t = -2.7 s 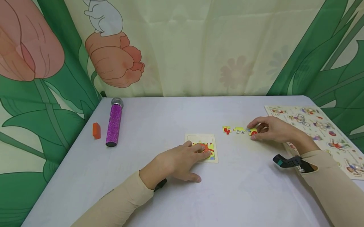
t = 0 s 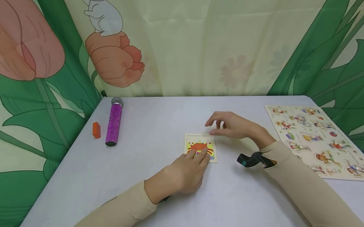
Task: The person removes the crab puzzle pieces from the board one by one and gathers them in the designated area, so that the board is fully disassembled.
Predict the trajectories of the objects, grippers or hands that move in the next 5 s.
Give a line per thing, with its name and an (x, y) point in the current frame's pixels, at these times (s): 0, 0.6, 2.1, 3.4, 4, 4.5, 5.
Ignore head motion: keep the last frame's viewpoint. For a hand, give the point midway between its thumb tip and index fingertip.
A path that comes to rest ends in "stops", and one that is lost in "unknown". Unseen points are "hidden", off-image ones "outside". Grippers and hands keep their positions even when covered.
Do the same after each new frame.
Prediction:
yellow puzzle piece with crab's left side: (191, 146) (191, 146) (191, 146) (189, 146) (191, 144) (197, 138) (203, 138)
right hand: (211, 131) (200, 136) (192, 139) (191, 143) (192, 142) (196, 136) (202, 135)

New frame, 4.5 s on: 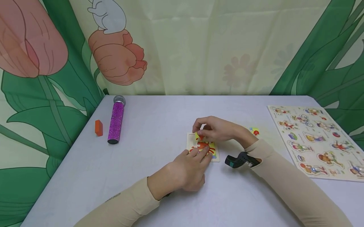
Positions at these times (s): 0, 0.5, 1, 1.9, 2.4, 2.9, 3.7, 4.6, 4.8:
yellow puzzle piece with crab's left side: (199, 137) (206, 137) (218, 134) (232, 139) stops
right hand: (198, 135) (205, 134) (217, 131) (230, 136) (232, 140) (233, 142) (234, 139) (217, 136) (212, 136)

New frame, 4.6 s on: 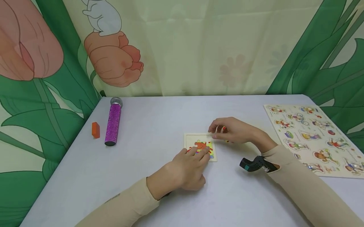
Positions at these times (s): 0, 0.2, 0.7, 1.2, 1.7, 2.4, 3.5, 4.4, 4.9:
orange puzzle piece with crab's body: (200, 144) (200, 144) (200, 144) (200, 144) (200, 145) (200, 144) (211, 138) (234, 137) (242, 140)
right hand: (214, 136) (209, 136) (203, 137) (199, 139) (199, 142) (200, 141) (211, 134) (233, 135) (241, 136)

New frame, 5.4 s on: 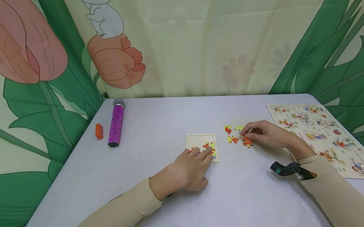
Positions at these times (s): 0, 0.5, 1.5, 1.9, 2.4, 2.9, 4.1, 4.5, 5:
right hand: (245, 137) (246, 140) (244, 138) (237, 137) (226, 138) (215, 140) (207, 145) (209, 146) (211, 141)

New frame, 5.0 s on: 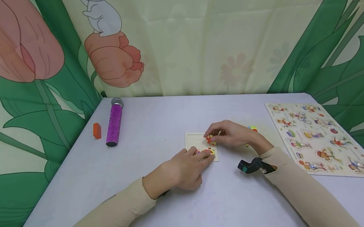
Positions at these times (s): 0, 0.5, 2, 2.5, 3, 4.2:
yellow puzzle piece with crab's right side: (211, 140) (217, 137) (245, 139) (255, 141) (259, 142) (259, 141)
right hand: (210, 140) (217, 138) (247, 138) (254, 139) (259, 139) (259, 139)

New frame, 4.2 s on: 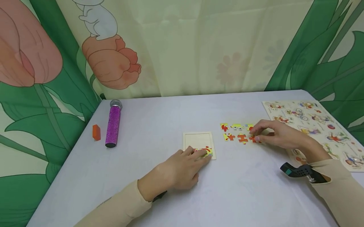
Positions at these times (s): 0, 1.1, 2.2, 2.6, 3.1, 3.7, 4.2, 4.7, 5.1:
left hand: (207, 165) (213, 177) stops
right hand: (255, 137) (226, 135) (198, 139) (194, 142) (192, 144) (191, 146) (192, 148) (191, 147) (190, 143)

